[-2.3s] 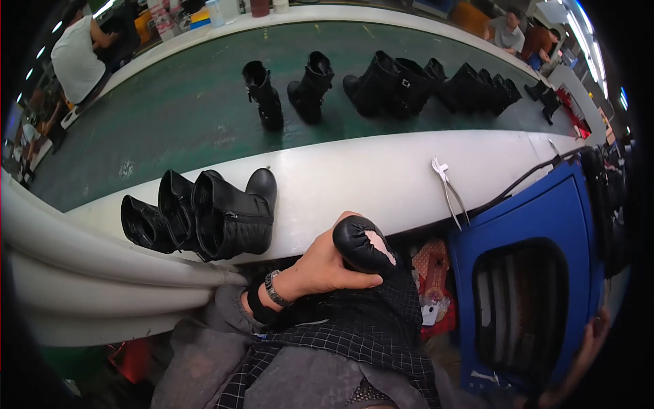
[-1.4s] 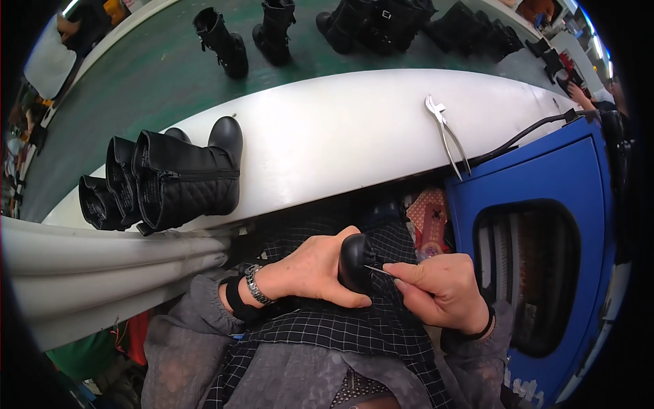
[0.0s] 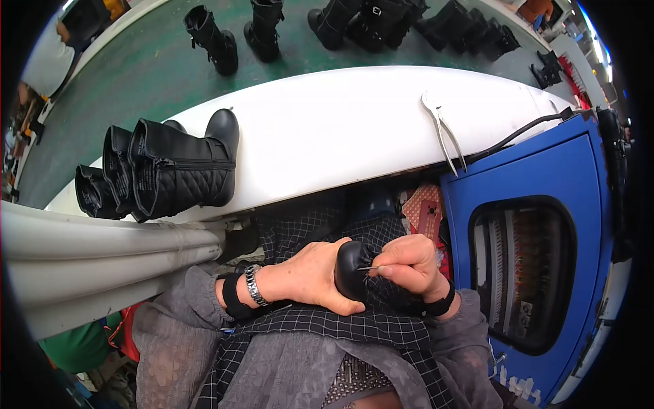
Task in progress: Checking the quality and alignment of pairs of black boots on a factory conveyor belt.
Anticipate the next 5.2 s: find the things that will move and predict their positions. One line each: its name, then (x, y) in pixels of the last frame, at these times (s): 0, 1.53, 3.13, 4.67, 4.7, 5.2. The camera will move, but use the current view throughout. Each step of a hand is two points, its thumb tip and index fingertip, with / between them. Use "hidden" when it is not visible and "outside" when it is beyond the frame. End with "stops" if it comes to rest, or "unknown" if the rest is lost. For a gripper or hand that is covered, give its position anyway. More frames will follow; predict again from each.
black quilted boot: (358, 273) (356, 257) (369, 222) (400, 213) (404, 217) (445, 184)
thin metal pick tool: (369, 268) (370, 251) hidden hidden hidden hidden
left hand: (357, 311)/(349, 268) (366, 291)/(348, 246) (372, 232)/(378, 206) (357, 181)/(350, 177) (355, 183)/(349, 175) (427, 210)/(410, 153)
right hand: (383, 270)/(374, 271) (399, 276)/(379, 248) unknown

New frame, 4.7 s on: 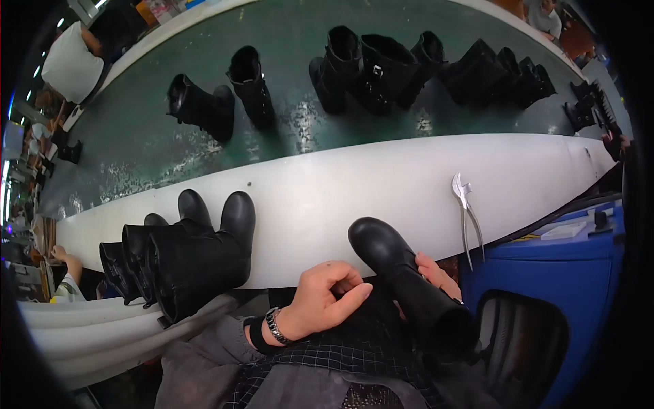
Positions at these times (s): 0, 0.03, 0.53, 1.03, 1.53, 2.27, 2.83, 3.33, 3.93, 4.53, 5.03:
black quilted boot: (411, 286) (414, 290) (446, 296) (449, 274) (448, 257) (459, 248) (455, 281) (452, 301) (383, 247) (312, 258) (346, 233)
left hand: (363, 279)/(359, 268) (359, 284)/(356, 272) (421, 319)/(421, 257) (420, 284)/(413, 264) (423, 265)/(411, 238) (431, 273)/(420, 249) (428, 284)/(423, 256) (432, 296)/(427, 262) (339, 184)/(325, 172) (261, 221)/(233, 183) (278, 304)/(277, 305)
right hand: (405, 281)/(404, 272) (410, 288)/(407, 278) (439, 285)/(429, 268) (430, 284)/(439, 269) (430, 288)/(422, 268) (437, 294)/(430, 267) (422, 299)/(423, 274) (430, 309)/(420, 304) (394, 234)/(403, 210) (327, 257)/(317, 237) (332, 252)/(336, 233)

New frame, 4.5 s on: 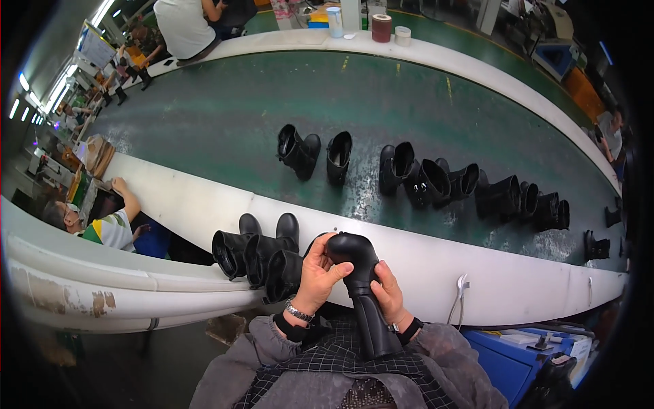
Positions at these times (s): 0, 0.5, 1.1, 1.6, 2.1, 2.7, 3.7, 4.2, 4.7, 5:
black quilted boot: (363, 291) (382, 281) (362, 275) (368, 279) (398, 283) (423, 283) (399, 267) (394, 271) (392, 252) (398, 249)
black quilted boot: (287, 274) (287, 274) (318, 271) (330, 271) (340, 282) (357, 276) (370, 263) (368, 267) (364, 253) (368, 254)
left hand: (351, 265)/(340, 236) (317, 307)/(312, 307) (327, 292)/(318, 270) (336, 285)/(339, 254) (343, 276)/(336, 260) (355, 274)/(352, 264) (367, 243)/(380, 262) (364, 243)/(377, 267) (360, 224)/(374, 243) (363, 217)/(377, 236)
right hand: (366, 292)/(368, 280) (366, 289)/(374, 277) (360, 285)/(359, 252) (361, 284)/(360, 259) (401, 277)/(403, 268) (429, 282)/(430, 270) (413, 241)/(385, 261) (406, 245)/(383, 267) (408, 220)/(377, 240) (425, 218)/(384, 234)

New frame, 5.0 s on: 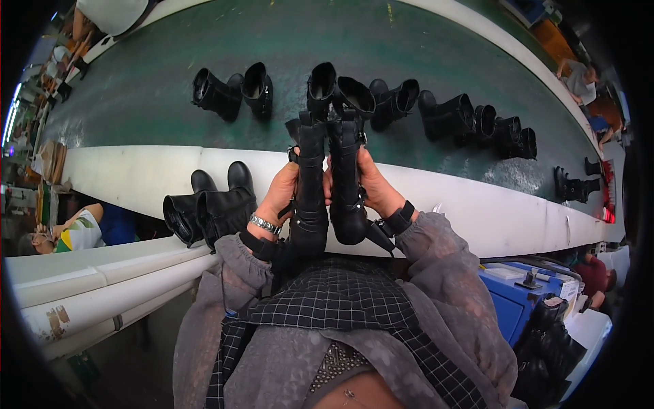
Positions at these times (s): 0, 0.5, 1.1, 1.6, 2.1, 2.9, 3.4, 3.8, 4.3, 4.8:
black quilted boot: (345, 181) (350, 185) (353, 193) (347, 195) (349, 208) (143, 97) (174, 85) stops
black quilted boot: (310, 189) (312, 193) (317, 200) (316, 203) (320, 204) (133, 115) (149, 114) stops
black quilted boot: (218, 94) (218, 94) (218, 94) (218, 94) (218, 94) (218, 94) (218, 94) (218, 94) (219, 90) (314, 225)
black quilted boot: (257, 90) (257, 90) (257, 90) (257, 90) (257, 90) (257, 90) (257, 90) (257, 90) (243, 77) (343, 196)
left hand: (297, 149)/(318, 169) (310, 155)/(324, 172) (314, 168)/(322, 184) (315, 200)/(309, 173) (348, 229)/(337, 204) (297, 238)/(294, 234) (300, 239)/(294, 233) (302, 236)/(296, 229) (300, 235)/(294, 229) (324, 255)/(299, 213)
right hand: (368, 142)/(324, 165) (378, 151)/(332, 171) (376, 162)/(335, 178) (357, 195)/(359, 162) (353, 234)/(363, 185) (149, 88)/(144, 77) (166, 116)/(160, 88) (219, 111)/(195, 88) (226, 85)/(221, 81) (352, 241)/(335, 234)

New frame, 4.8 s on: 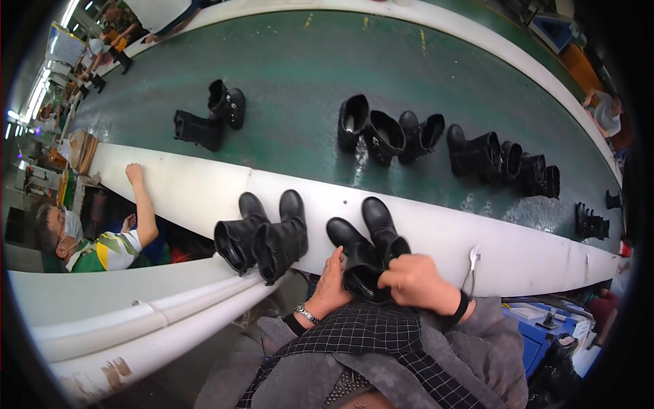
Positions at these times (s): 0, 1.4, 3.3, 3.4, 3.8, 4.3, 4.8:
black quilted boot: (357, 260) (362, 262) (373, 271) stops
black quilted boot: (386, 235) (431, 245) (453, 241) (453, 241) (454, 244) (454, 247) (489, 242)
black quilted boot: (280, 240) (280, 240) (288, 241) (287, 242) (328, 241) (339, 238) (332, 262)
left hand: (361, 287)/(342, 247) (367, 283)/(374, 265) (310, 250)/(290, 244) (308, 246)/(290, 242) (330, 243)/(330, 233) (334, 244)/(343, 232) (333, 271)/(321, 260)
right hand: (395, 280)/(382, 274) (439, 265)/(424, 255) (453, 259)/(450, 250) (453, 259)/(449, 250) (454, 263)/(452, 251) (455, 264)/(451, 254) (479, 259)/(483, 250)

